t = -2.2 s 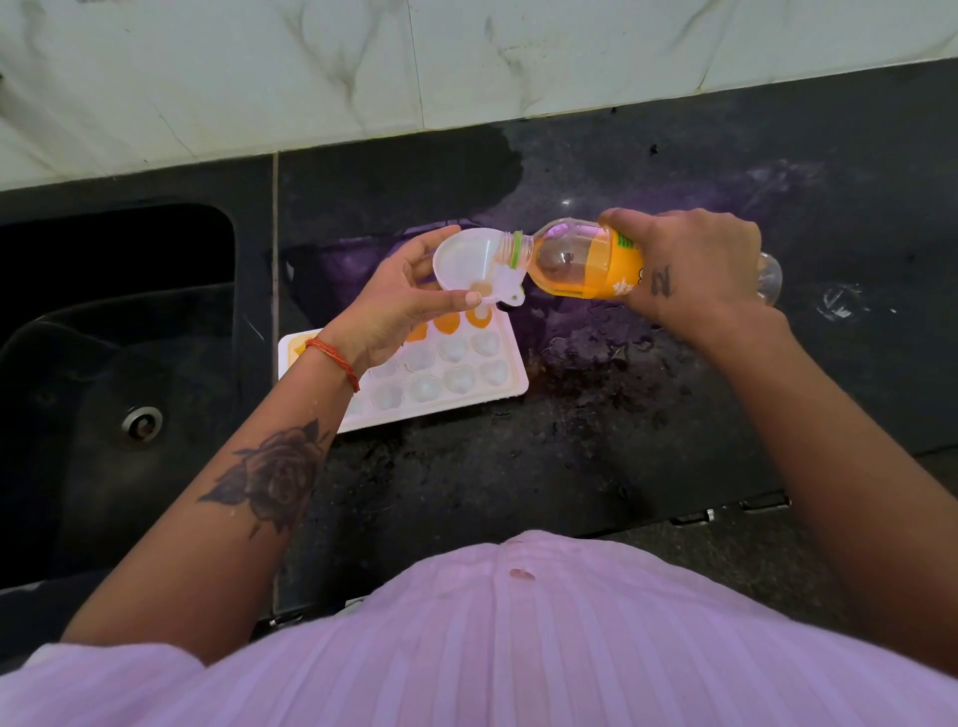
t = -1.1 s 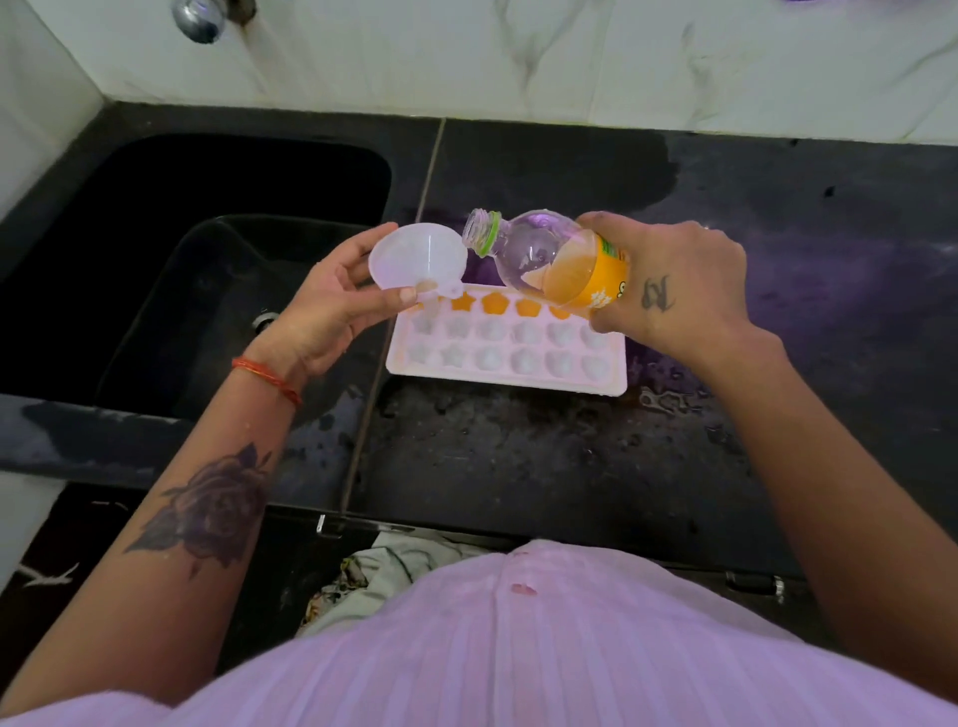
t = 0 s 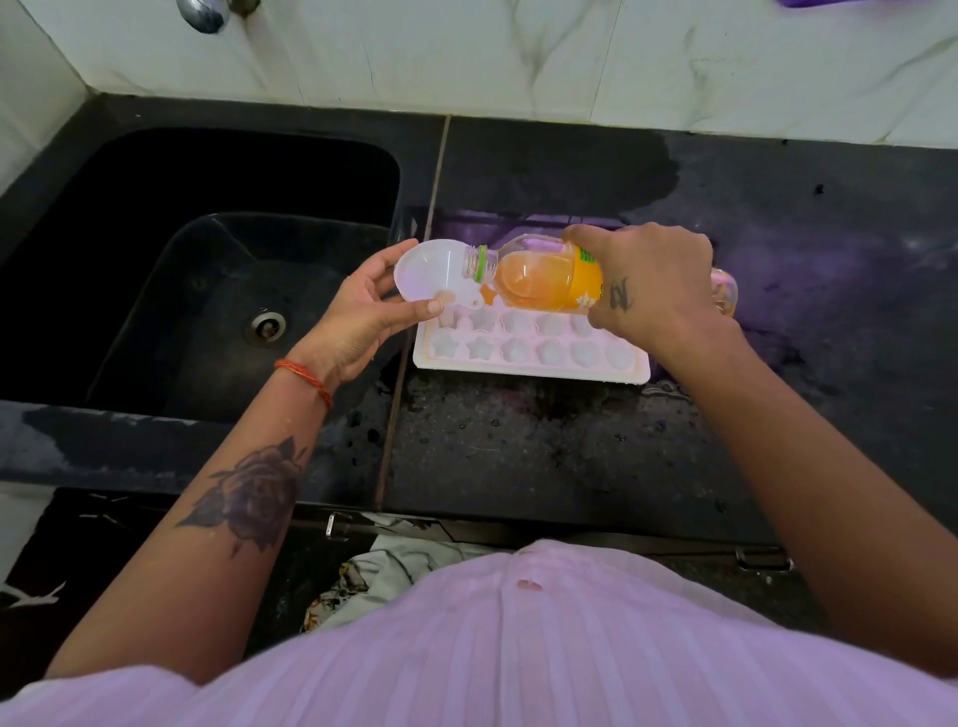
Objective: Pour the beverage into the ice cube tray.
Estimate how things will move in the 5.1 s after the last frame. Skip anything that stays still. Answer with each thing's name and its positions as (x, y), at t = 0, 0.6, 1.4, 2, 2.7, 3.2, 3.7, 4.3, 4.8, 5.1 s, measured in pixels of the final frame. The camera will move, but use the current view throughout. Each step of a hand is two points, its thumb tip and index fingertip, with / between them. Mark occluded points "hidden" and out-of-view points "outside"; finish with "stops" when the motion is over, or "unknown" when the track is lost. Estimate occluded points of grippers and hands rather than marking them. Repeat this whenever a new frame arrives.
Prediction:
clear plastic bottle with orange label: (599, 279) (601, 268) (598, 268) (603, 269) (611, 275) (652, 289) (649, 283) (649, 282) (646, 290) (677, 297)
small white plastic funnel: (439, 276) (440, 272) (440, 267) (441, 266) (453, 259) (481, 272) (480, 273) (481, 269) (489, 263) (514, 269)
left hand: (439, 312)/(424, 250) (440, 309)/(424, 245) (441, 300)/(425, 241) (443, 300)/(427, 240) (454, 294)/(438, 231) (479, 308)/(469, 250) (481, 309)/(467, 248) (481, 304)/(469, 245) (492, 300)/(476, 239) (511, 308)/(501, 245)
right hand: (587, 285)/(565, 219) (586, 262)/(562, 205) (578, 266)/(561, 205) (589, 265)/(568, 208) (589, 295)/(583, 214) (627, 292)/(615, 224) (626, 282)/(613, 218) (626, 277)/(613, 214) (626, 309)/(624, 232) (648, 302)/(655, 236)

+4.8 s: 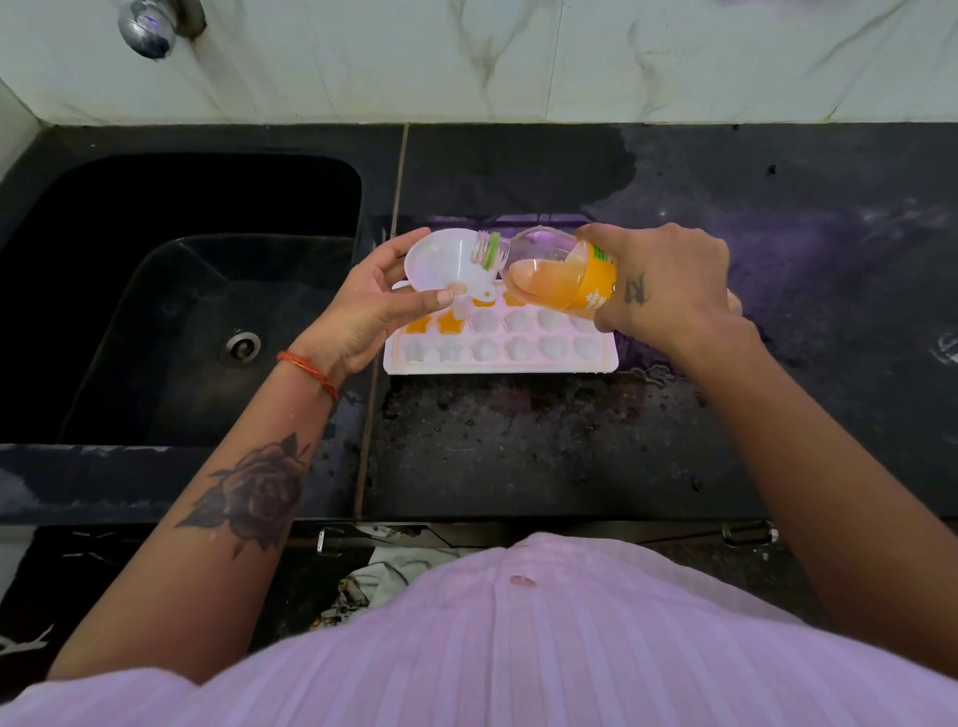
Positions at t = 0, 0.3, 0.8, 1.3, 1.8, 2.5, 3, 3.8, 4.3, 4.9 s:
clear plastic bottle with orange label: (603, 279) (634, 283) (650, 282) (639, 279) (669, 291) (692, 291) (682, 289) (687, 289) (686, 290) (726, 300)
small white plastic funnel: (449, 265) (474, 269) (484, 274) (481, 269) (511, 270) (522, 275) (521, 268) (520, 270) (528, 265) (556, 274)
left hand: (453, 301)/(435, 242) (474, 307)/(461, 247) (482, 310)/(471, 249) (482, 307)/(468, 247) (508, 309)/(499, 245) (516, 311)/(508, 249) (518, 306)/(510, 245) (519, 306)/(508, 247) (525, 303)/(517, 243) (548, 309)/(545, 248)
right hand: (585, 299)/(576, 224) (606, 290)/(607, 226) (631, 277)/(615, 224) (614, 291)/(609, 228) (645, 301)/(645, 231) (665, 287)/(656, 230) (653, 297)/(652, 228) (654, 289)/(652, 233) (660, 301)/(661, 230) (695, 295)/(691, 243)

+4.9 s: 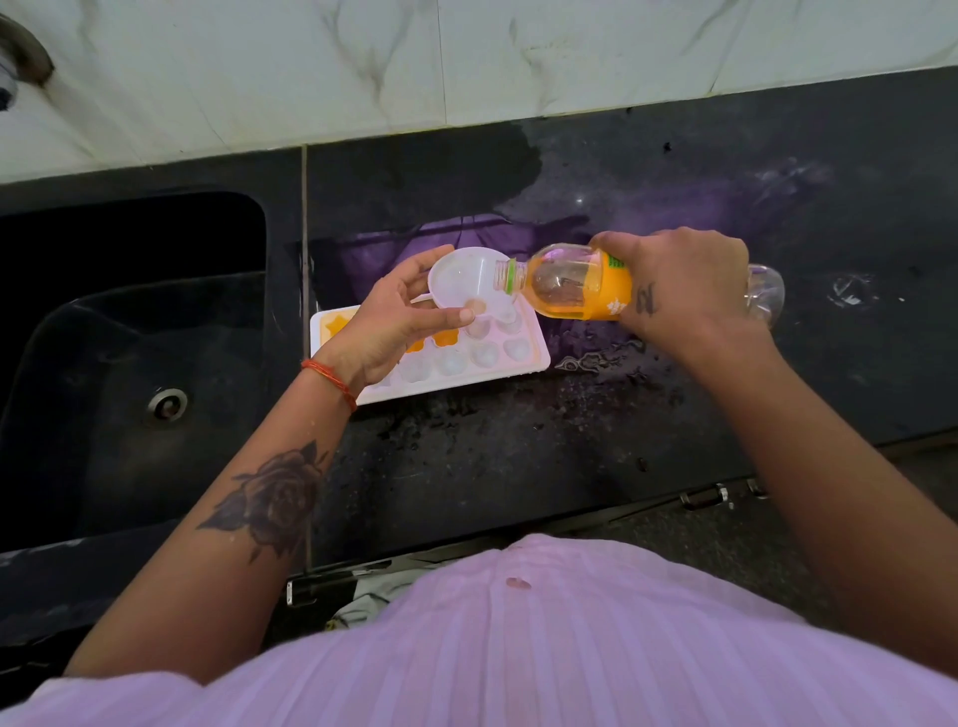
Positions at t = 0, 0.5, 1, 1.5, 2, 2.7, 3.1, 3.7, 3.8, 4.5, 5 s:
clear plastic bottle with orange label: (635, 285) (634, 282) (650, 293) (682, 289) (686, 281) (667, 282) (611, 295) (459, 309) (452, 312) (479, 315) (479, 308)
small white plastic funnel: (472, 283) (472, 281) (492, 273) (511, 275) (512, 275) (508, 267) (465, 272) (308, 324) (307, 330) (313, 343) (315, 338)
left hand: (469, 319)/(458, 258) (471, 318)/(459, 255) (491, 310)/(482, 249) (508, 312)/(499, 251) (508, 311)/(499, 252) (506, 303)/(496, 242) (467, 313)/(451, 248) (317, 371)/(294, 296) (313, 378)/(289, 306) (311, 388)/(298, 315) (314, 384)/(296, 313)
right hand: (606, 284)/(593, 234) (598, 288)/(593, 229) (627, 306)/(622, 235) (647, 288)/(642, 234) (653, 279)/(643, 224) (640, 291)/(637, 227) (593, 318)/(588, 223) (452, 340)/(427, 242) (443, 344)/(421, 249) (464, 314)/(424, 259) (465, 300)/(425, 254)

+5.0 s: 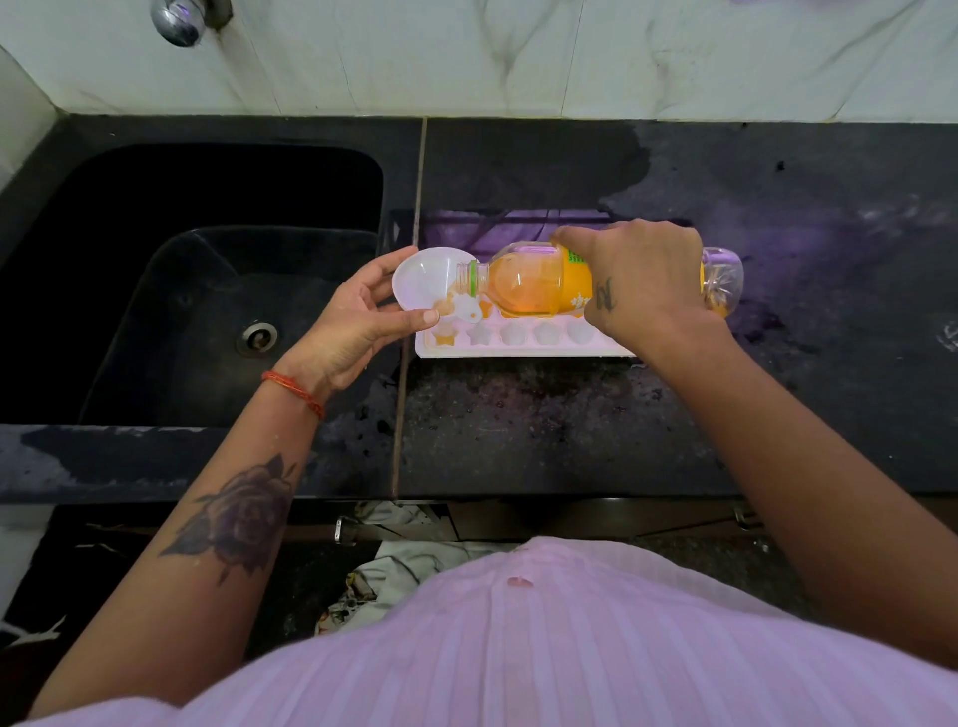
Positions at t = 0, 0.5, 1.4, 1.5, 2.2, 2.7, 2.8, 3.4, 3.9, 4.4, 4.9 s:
clear plastic bottle with orange label: (599, 280) (598, 277) (622, 292) (632, 294) (644, 287) (645, 285) (644, 284) (663, 299) (690, 301) stops
small white plastic funnel: (437, 285) (437, 283) (467, 284) (471, 284) (474, 286) (478, 283) (477, 281) (510, 281) (521, 285) stops
left hand: (432, 326)/(421, 260) (433, 322)/(423, 257) (462, 322)/(455, 259) (468, 323)/(461, 261) (470, 322)/(463, 259) (476, 319)/(466, 256) (480, 320)/(466, 256) (502, 318)/(497, 255) (515, 318)/(510, 257) (515, 316)/(508, 255) (528, 322)/(517, 256)
right hand: (587, 270)/(558, 222) (586, 266)/(557, 215) (605, 305)/(594, 234) (612, 301)/(601, 235) (616, 282)/(603, 218) (626, 277)/(604, 218) (627, 274)/(604, 215) (638, 308)/(637, 233) (669, 296)/(650, 240) (657, 295)/(646, 240) (662, 302)/(655, 237)

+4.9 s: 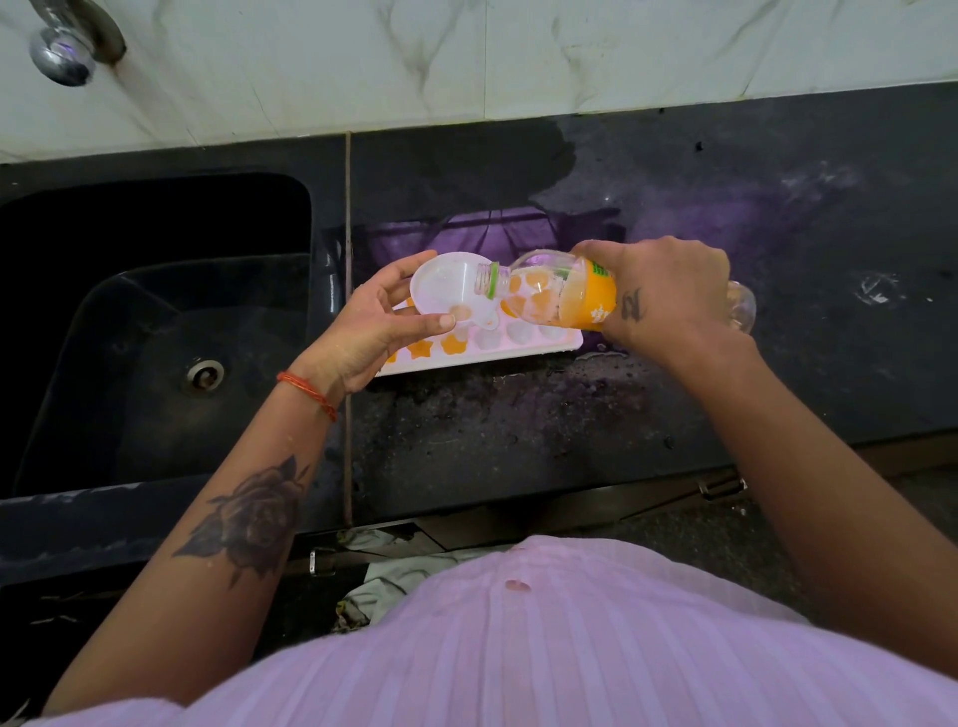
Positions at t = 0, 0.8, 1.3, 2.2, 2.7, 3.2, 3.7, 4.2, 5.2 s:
clear plastic bottle with orange label: (614, 292) (610, 291) (639, 297) (637, 295) (669, 299) (694, 293) (699, 287) (681, 290) (738, 297)
small white plastic funnel: (454, 289) (451, 286) (479, 290) (483, 288) (516, 283) (529, 282) (530, 283) (528, 277) (567, 280)
left hand: (459, 331)/(444, 265) (448, 323)/(440, 263) (475, 328)/(467, 264) (477, 323)/(471, 262) (507, 318)/(503, 256) (522, 320)/(517, 256) (522, 319)/(519, 256) (519, 313)/(517, 252) (555, 316)/(554, 257)
right hand: (587, 295)/(572, 232) (582, 295)/(569, 234) (610, 295)/(599, 233) (609, 303)/(601, 234) (638, 307)/(639, 241) (657, 292)/(655, 225) (671, 282)/(658, 220) (642, 293)/(649, 225) (706, 290)/(700, 234)

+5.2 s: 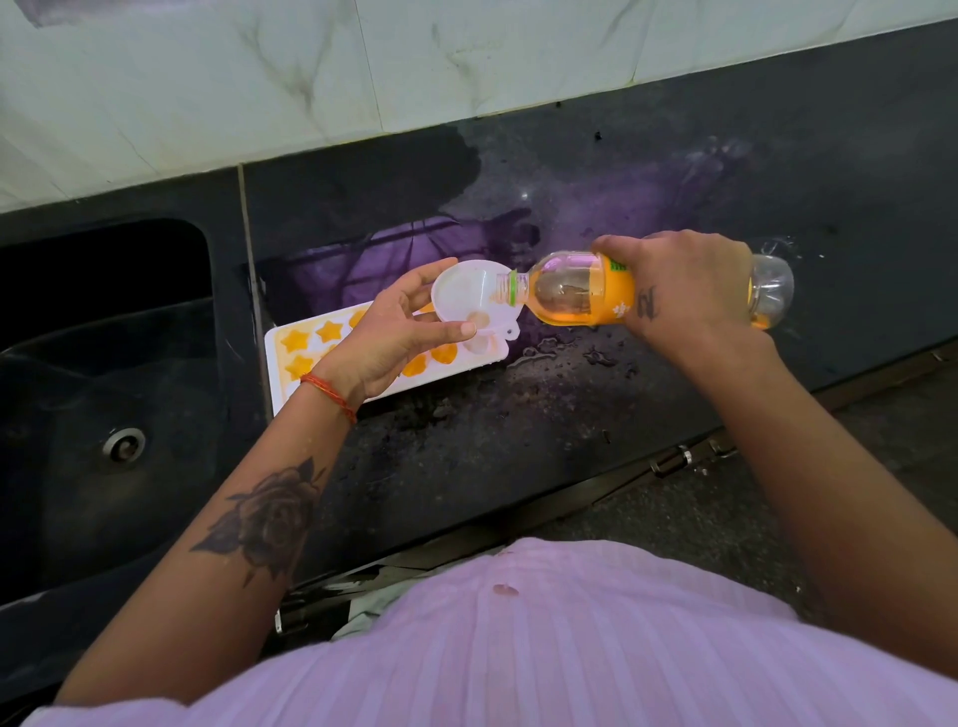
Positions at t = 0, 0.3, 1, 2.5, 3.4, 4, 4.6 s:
clear plastic bottle with orange label: (641, 289) (641, 286) (596, 291) (431, 177) (428, 167) stops
small white plastic funnel: (474, 297) (475, 297) (467, 288) (313, 213) (296, 194) stops
green bottle cap: (485, 273) (485, 273) (485, 273) (485, 273) (470, 58) (410, 57) (407, 47)
left hand: (471, 334)/(463, 272) (471, 335)/(463, 271) (462, 325)/(450, 264) (346, 247)/(299, 191) (458, 161)/(412, 93) (451, 167)/(413, 104) (450, 170)/(411, 100)
right hand: (610, 286)/(596, 232) (609, 283)/(595, 227) (584, 310)/(574, 226) (404, 209)/(436, 137) (466, 89)/(458, 43) (403, 67)/(380, 73) (414, 56)/(376, 32)

